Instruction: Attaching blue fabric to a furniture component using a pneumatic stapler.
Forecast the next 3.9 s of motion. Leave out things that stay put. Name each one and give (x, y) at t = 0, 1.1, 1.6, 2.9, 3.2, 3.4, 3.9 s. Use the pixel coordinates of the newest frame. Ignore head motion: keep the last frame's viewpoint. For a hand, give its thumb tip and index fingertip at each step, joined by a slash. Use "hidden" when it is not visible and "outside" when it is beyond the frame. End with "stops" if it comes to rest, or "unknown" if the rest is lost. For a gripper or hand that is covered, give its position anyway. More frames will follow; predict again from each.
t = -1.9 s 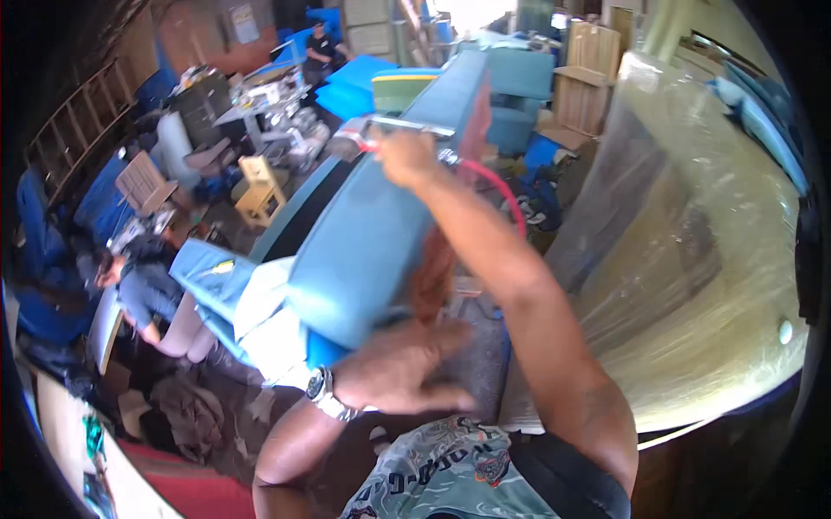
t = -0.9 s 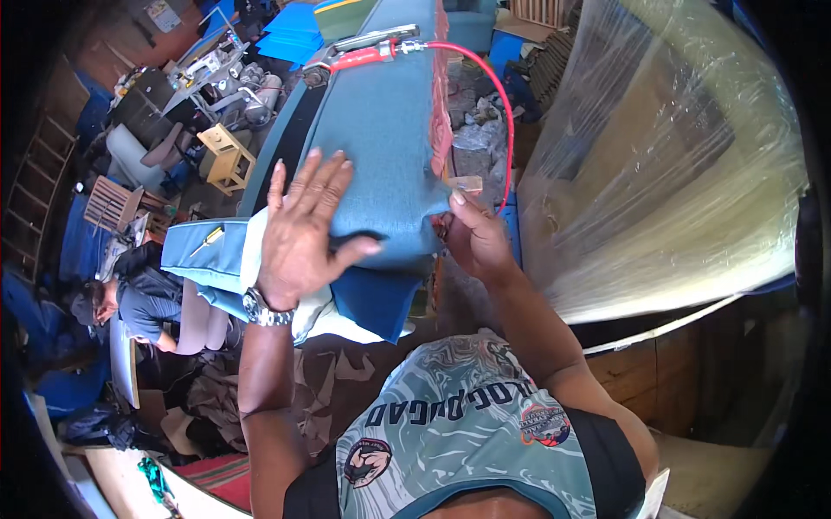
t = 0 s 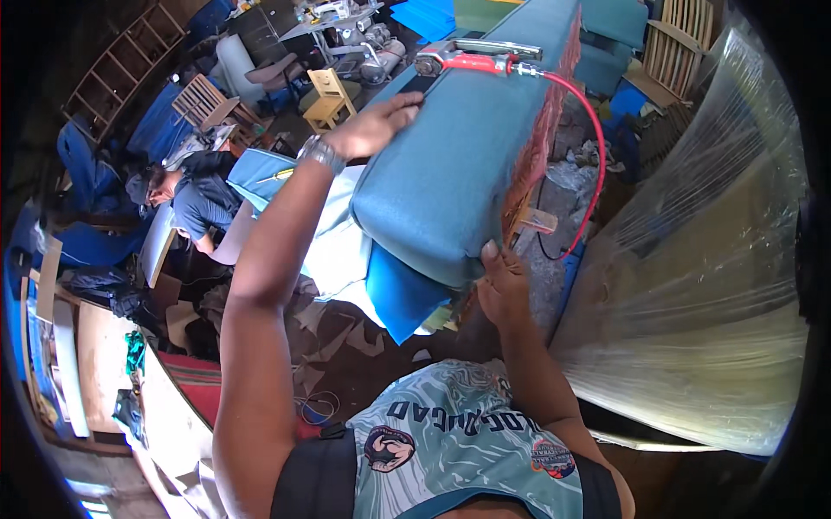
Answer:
red and grey pneumatic stapler: (473, 60) (473, 60) (462, 62) (528, 253) (522, 261) (524, 268) (511, 288)
left hand: (419, 116)/(419, 108) (461, 225)/(471, 172) (463, 249)/(475, 192) unknown
right hand: (492, 246)/(473, 238) (509, 235)/(494, 234) (470, 75)/(481, 67) (512, 283)/(522, 251) (508, 293)/(513, 263) (508, 301)/(515, 267) (494, 315)/(499, 285)

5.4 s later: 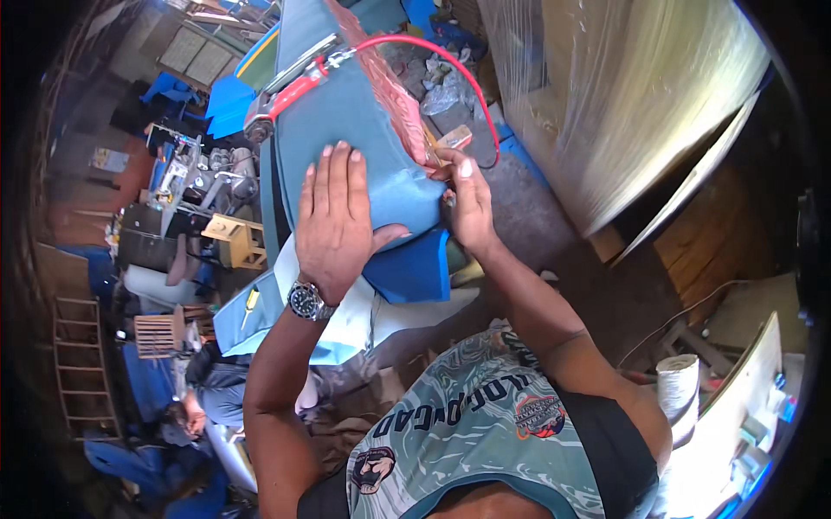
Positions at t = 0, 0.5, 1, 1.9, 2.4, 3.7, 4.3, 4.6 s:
red and grey pneumatic stapler: (291, 92) (291, 92) (291, 92) (291, 92) (291, 92) (335, 81) (483, 206) (474, 210)
left hand: (403, 231)/(354, 156) (425, 208)/(388, 139) (413, 178)/(404, 166) (281, 231)/(288, 185) (417, 201)/(409, 162) (403, 183)/(385, 153) (395, 178)/(382, 149) (391, 179)/(379, 150)
right hand: (464, 163)/(440, 154) (412, 135)/(416, 133) (412, 125)/(409, 131) (439, 97)/(437, 123) (435, 118)/(433, 137) (343, 99)/(357, 72) (495, 217)/(493, 242) (483, 226)/(484, 254)

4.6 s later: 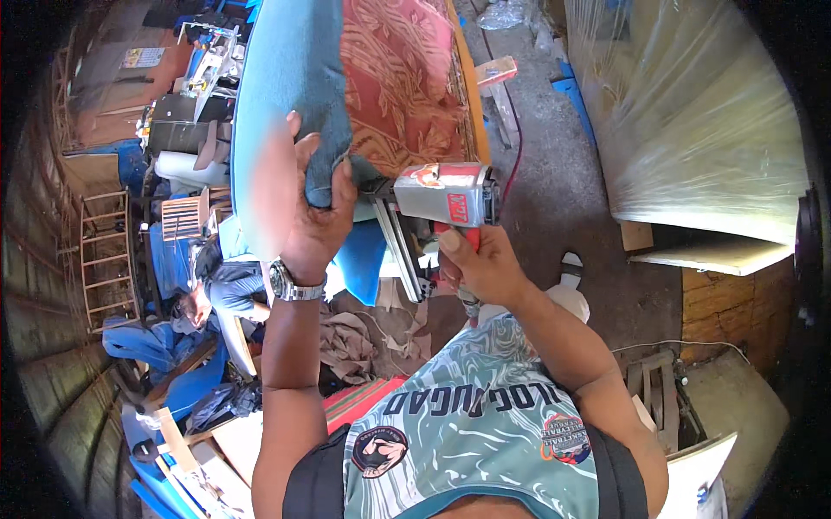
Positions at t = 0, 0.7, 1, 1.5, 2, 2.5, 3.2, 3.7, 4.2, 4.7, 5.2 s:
red and grey pneumatic stapler: (439, 206) (420, 186) (467, 200) (468, 200) (460, 206) (456, 187) (224, 37) (254, 28) (209, 108) (220, 324) (270, 208)
left hand: (336, 165)/(315, 138) (310, 203)/(306, 131) (270, 233)/(292, 135) (319, 198)/(306, 135) (347, 162)/(321, 139) (299, 186)/(287, 149) (265, 207)/(273, 209) (257, 186)/(265, 194) (243, 246)/(249, 240) (215, 290)/(228, 280) (252, 289)/(266, 272)
right hand: (439, 233)/(439, 256) (422, 215)/(411, 222) (474, 224)/(451, 231) (469, 219)/(470, 249) (468, 224)/(468, 246) (468, 199)/(468, 221) (246, 48)/(217, 21) (278, 41)/(260, 19) (243, 118)/(208, 91) (252, 331)/(234, 298) (286, 237)/(274, 214)

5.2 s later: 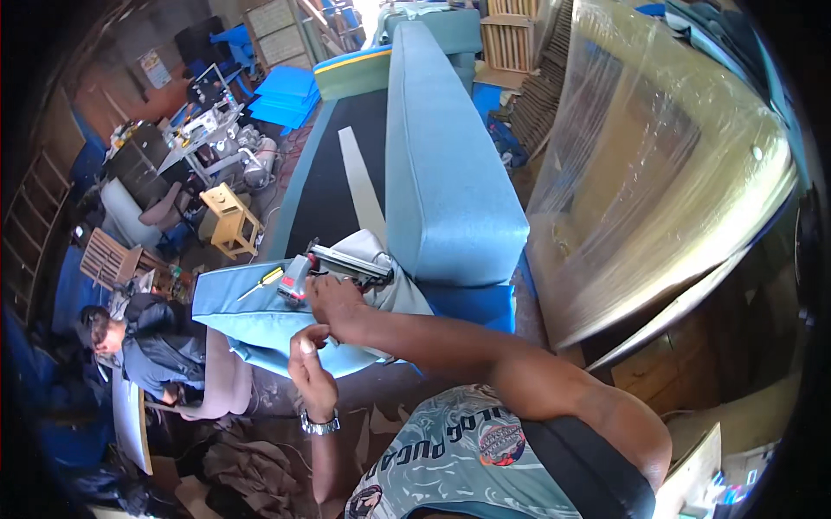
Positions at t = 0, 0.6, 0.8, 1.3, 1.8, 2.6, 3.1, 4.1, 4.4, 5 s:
red and grey pneumatic stapler: (322, 271) (303, 283) (303, 283) (303, 283) (303, 283) (303, 283) (318, 288) (446, 295) (585, 262) (572, 227)
left hand: (306, 341)/(323, 329) (327, 153)/(352, 161) (338, 155)/(357, 170) (401, 134)/(408, 142) (383, 128)/(383, 113) (359, 93)/(373, 108) (253, 151)/(276, 149) (370, 151)/(368, 162) (357, 169)/(371, 175) (369, 163)/(368, 165)
right hand: (322, 311)/(314, 283) (478, 168)/(479, 148) (471, 154)/(476, 138) (494, 142)/(493, 146) (360, 150)/(361, 108) (500, 132)/(494, 121) (348, 322)/(340, 292) (516, 309)/(476, 289) (621, 267)/(584, 269) (573, 245)/(571, 251)

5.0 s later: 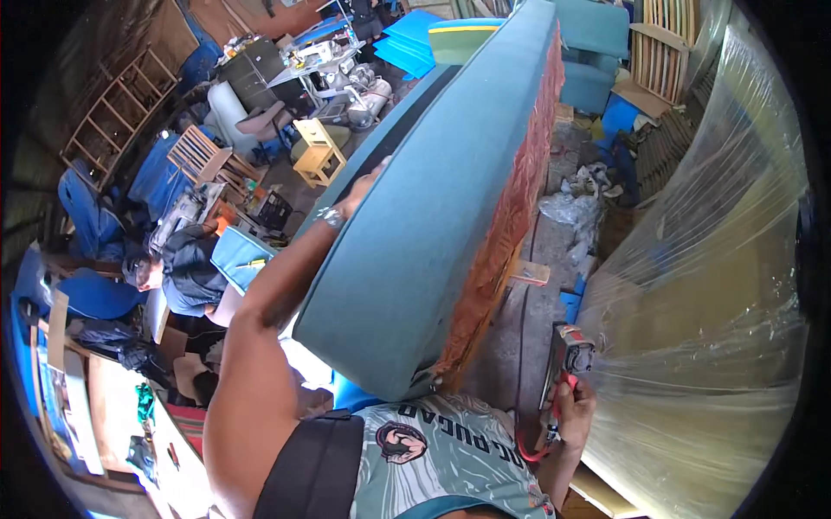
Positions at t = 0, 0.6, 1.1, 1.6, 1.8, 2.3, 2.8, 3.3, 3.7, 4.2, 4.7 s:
red and grey pneumatic stapler: (569, 366) (575, 345) (602, 295) (565, 279) (548, 271) (564, 311) (569, 293) (534, 263) (526, 253) (524, 254) (532, 276)
left hand: (386, 175)/(396, 173) (399, 162)/(387, 148) (464, 221)/(462, 173) (455, 249)/(487, 198) (451, 256)/(488, 199) (391, 136)/(391, 122) (459, 220)/(477, 179) (453, 253)/(490, 190) (475, 262)/(480, 181) (398, 193)/(380, 183) (444, 272)/(447, 213)
right hand: (559, 383)/(557, 385) (554, 371)/(558, 363) (577, 339)/(586, 315) (559, 316)/(556, 283) (535, 308)/(535, 282) (550, 328)/(552, 320) (558, 317)/(552, 310) (527, 300)/(528, 267) (517, 284)/(518, 260) (514, 276)/(514, 264) (528, 300)/(527, 276)

